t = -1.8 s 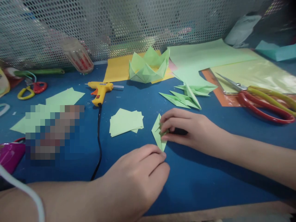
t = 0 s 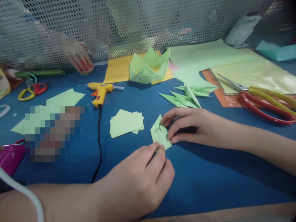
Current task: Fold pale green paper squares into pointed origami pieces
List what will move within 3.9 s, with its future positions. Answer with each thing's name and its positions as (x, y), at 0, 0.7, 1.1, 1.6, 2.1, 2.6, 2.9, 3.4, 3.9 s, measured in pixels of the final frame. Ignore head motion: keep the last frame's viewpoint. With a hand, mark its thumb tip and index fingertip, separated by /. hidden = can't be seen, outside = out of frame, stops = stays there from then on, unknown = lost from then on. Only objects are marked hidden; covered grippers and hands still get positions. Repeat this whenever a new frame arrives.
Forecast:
left hand: (165, 175)/(168, 164) (168, 170)/(169, 151) (167, 174)/(166, 162) (169, 182)/(169, 165) (163, 175)/(167, 166) (164, 179)/(166, 168) (163, 177)/(166, 166) (162, 175)/(168, 163) (165, 178)/(168, 165)
right hand: (172, 139)/(170, 142) (169, 135)/(170, 139) (166, 134)/(169, 138) (165, 135)/(167, 138) stops

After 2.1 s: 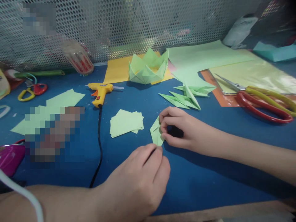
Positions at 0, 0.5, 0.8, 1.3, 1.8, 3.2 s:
left hand: (163, 173)/(167, 164) (163, 177)/(166, 166) (162, 175)/(166, 164) (162, 174)/(167, 162) (165, 176)/(167, 163) (165, 153)/(164, 149)
right hand: (163, 134)/(166, 137) (163, 133)/(166, 136) (163, 134)/(166, 137) (163, 133)/(167, 136) (163, 133)/(166, 137) (166, 139)/(162, 128)

